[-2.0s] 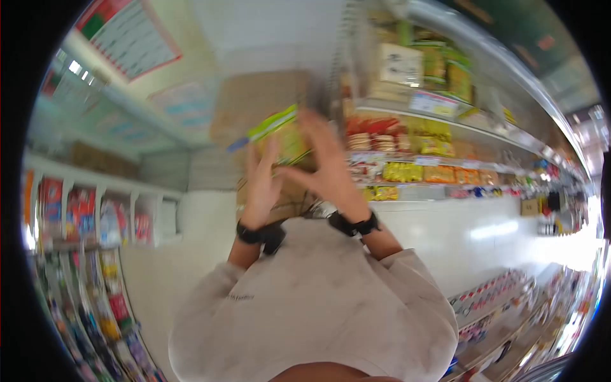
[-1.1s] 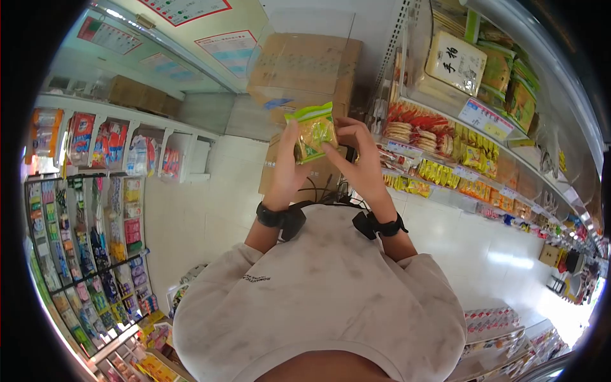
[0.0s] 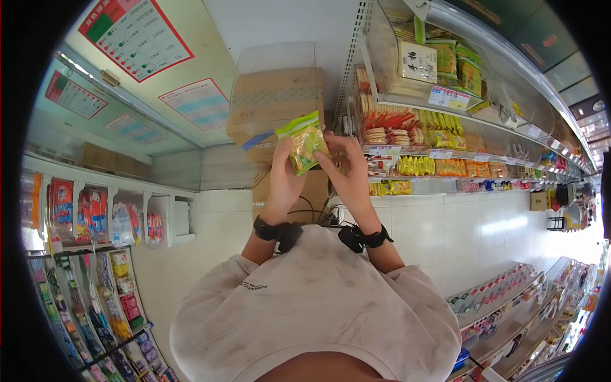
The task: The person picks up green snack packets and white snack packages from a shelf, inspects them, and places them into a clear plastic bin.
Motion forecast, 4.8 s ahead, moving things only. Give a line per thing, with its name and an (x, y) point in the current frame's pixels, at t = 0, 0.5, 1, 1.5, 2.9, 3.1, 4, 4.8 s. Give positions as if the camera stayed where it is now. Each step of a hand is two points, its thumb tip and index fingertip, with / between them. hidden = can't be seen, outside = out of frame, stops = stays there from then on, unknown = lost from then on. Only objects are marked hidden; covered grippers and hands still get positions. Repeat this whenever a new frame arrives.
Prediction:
green snack packets: (304, 142) (289, 126) (273, 131) (279, 134) (298, 146) (285, 139) (287, 136) (284, 134)
green snack packet: (469, 73) (469, 73) (466, 62) (479, 93) (315, 125) (307, 132) (315, 125) (313, 126)
left hand: (285, 137)/(309, 122) (287, 122)/(286, 111) (268, 125)/(266, 115) (255, 125)/(268, 117) (269, 123)/(296, 118) (262, 121)/(291, 113) (265, 122)/(288, 116) (256, 121)/(287, 111)
right hand: (317, 157)/(327, 139) (409, 123)/(415, 115) (442, 64)/(458, 68) (487, 97)/(495, 99) (334, 142)/(330, 128) (324, 157)/(315, 147) (328, 136)/(336, 123) (326, 138)/(333, 123)

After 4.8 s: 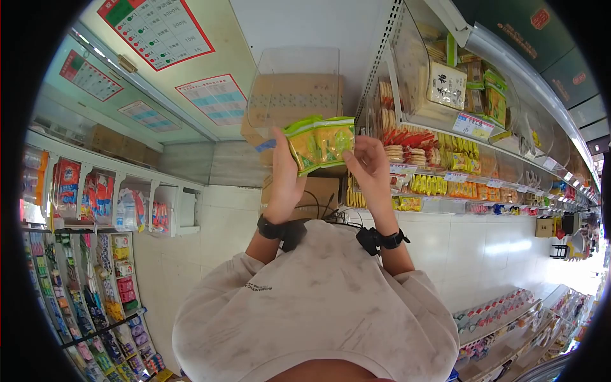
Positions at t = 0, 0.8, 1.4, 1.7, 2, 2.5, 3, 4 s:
green snack packet: (333, 141) (299, 147) (296, 149) (297, 153) (294, 152) (301, 151) (319, 159) hidden
green snack packet: hidden hidden hidden hidden (492, 85) (480, 121) (410, 152) (314, 140)
left hand: (274, 130)/(307, 122) (285, 135)/(291, 127) (284, 136)/(292, 127) (285, 140)/(292, 132) (282, 142)/(288, 131) (293, 140)/(296, 132) (310, 150)/(312, 139) (298, 137)/(299, 127)
right hand: (345, 155)/(354, 140) (370, 152)/(372, 137) (457, 62)/(461, 59) (447, 52)/(452, 61) (486, 70)/(492, 66) (481, 143)/(502, 126) (417, 162)/(423, 152) (324, 173)/(334, 140)

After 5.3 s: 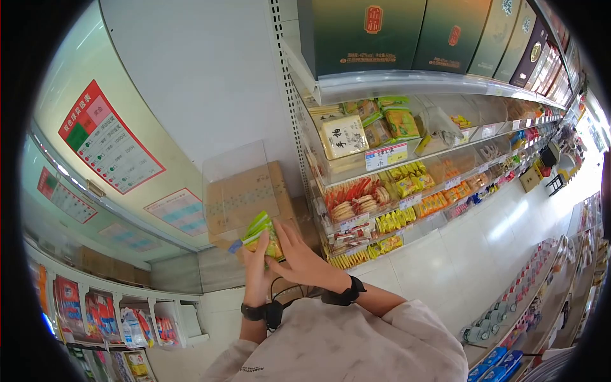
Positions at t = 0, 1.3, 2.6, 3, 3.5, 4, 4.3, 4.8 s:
green snack packet: (264, 236) (235, 186) (232, 180) (220, 186) (245, 183) stops
left hand: (261, 232)/(262, 224) (253, 235)/(246, 235) (247, 233)/(242, 233) (246, 233)/(241, 231) (249, 240)/(243, 228) (244, 226)/(244, 214) (252, 235)/(252, 223) (253, 255)/(251, 241)
right hand: (268, 262)/(279, 220) (219, 194)/(231, 189) (222, 195)/(225, 190) (214, 206)/(214, 199) (254, 255)/(246, 246) (401, 296)/(421, 289) (371, 229)/(372, 218) (361, 106)/(362, 98)

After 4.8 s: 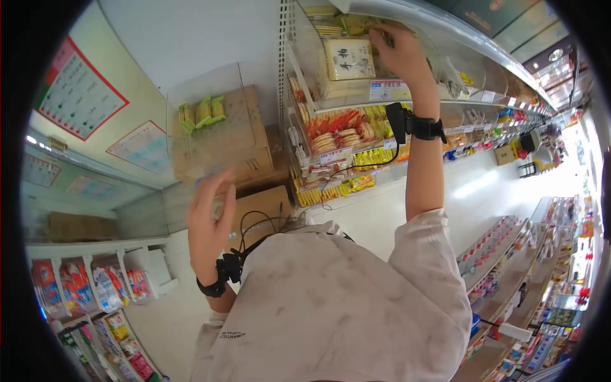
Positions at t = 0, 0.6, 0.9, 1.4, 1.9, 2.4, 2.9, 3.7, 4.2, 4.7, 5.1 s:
green snack packet: hidden hidden (402, 29) (418, 37) (244, 229) (247, 204) (241, 215) (235, 241) (234, 222) (243, 185) (258, 185)
green snack packet: hidden hidden hidden hidden hidden (413, 54) (408, 48) (257, 214) (271, 208) (305, 176) (285, 171)
left hand: (230, 191)/(228, 173) (221, 209)/(219, 192) (202, 225)/(200, 208) (201, 231)/(200, 220) (246, 242)/(249, 214) (260, 206)/(245, 185) (216, 223)/(223, 190) (202, 237)/(224, 208) (230, 222)/(227, 202) (242, 200)/(231, 188) (254, 194)/(255, 167)
right hand: (374, 32)/(374, 25) (369, 22)/(371, 17) (394, 20)/(399, 13) (428, 62)/(432, 50) (260, 228)/(251, 203) (415, 69)/(433, 61) (403, 66)/(422, 52) (278, 231)/(252, 187) (286, 230)/(274, 183) (298, 197)/(304, 139) (281, 197)/(293, 141)

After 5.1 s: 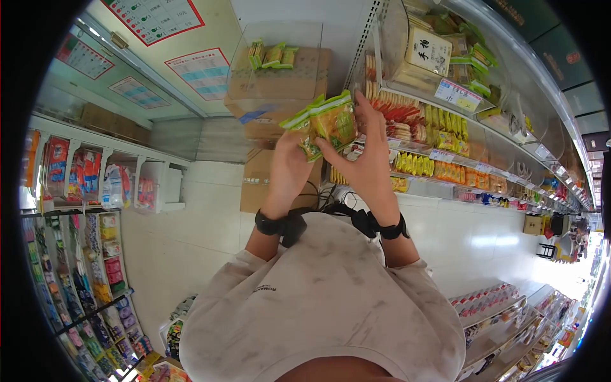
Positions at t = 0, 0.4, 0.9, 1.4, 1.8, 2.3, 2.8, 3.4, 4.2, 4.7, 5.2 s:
green snack packet: (335, 121) (315, 125) (307, 114) (327, 118) (338, 117) hidden hidden hidden hidden hidden hidden
green snack packet: hidden hidden (497, 66) (492, 62) (454, 126) (286, 137) (249, 157) (312, 85) (291, 40) (281, 52) (281, 49)
left hand: (296, 133)/(308, 110) (296, 119)/(307, 99) (291, 101)/(302, 82) (314, 101)/(328, 88) (313, 98)/(343, 88) (259, 127)/(282, 107) (233, 155)/(243, 140) (280, 78)/(285, 76) (273, 72)/(277, 55) (268, 65)/(268, 52) (271, 75)/(275, 67)
right hand: (321, 144)/(353, 97) (312, 148)/(336, 106) (488, 83)/(494, 72) (496, 77)/(496, 56) (447, 151)/(464, 129) (297, 174)/(282, 152) (251, 161)/(262, 142) (304, 92)/(327, 79) (284, 51)/(303, 39) (273, 62)/(282, 52) (278, 58)/(284, 54)

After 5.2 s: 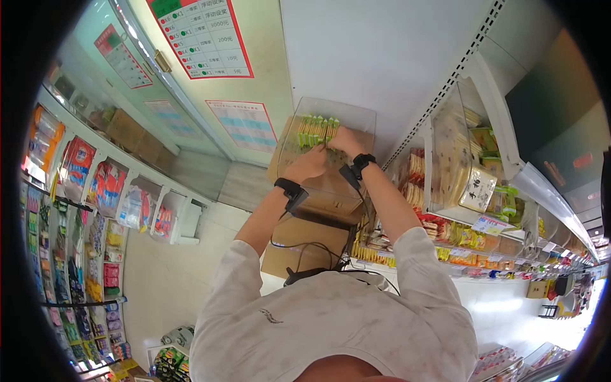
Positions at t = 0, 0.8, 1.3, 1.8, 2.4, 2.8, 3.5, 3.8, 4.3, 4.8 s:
white snack packages: (477, 189) (477, 189) (477, 189) (477, 189) (477, 189) (477, 189) (479, 189) (481, 188) (391, 246) (367, 243)
left hand: (320, 161)/(324, 152) (299, 221)/(302, 203) (305, 256)/(307, 242) (322, 280)/(326, 263) (380, 270)/(385, 255) (386, 265)/(389, 254) (358, 266)/(363, 253) (346, 261)/(350, 247) (377, 264)/(381, 228) (366, 240)/(365, 223)
right hand: (328, 143)/(333, 137) (325, 162)/(329, 145) (370, 261)/(364, 248) (486, 248)/(496, 235) (503, 193)/(514, 185) (502, 192)/(514, 178) (474, 203)/(482, 162) (475, 202)/(488, 168) (386, 255)/(401, 234) (410, 261)/(426, 236)

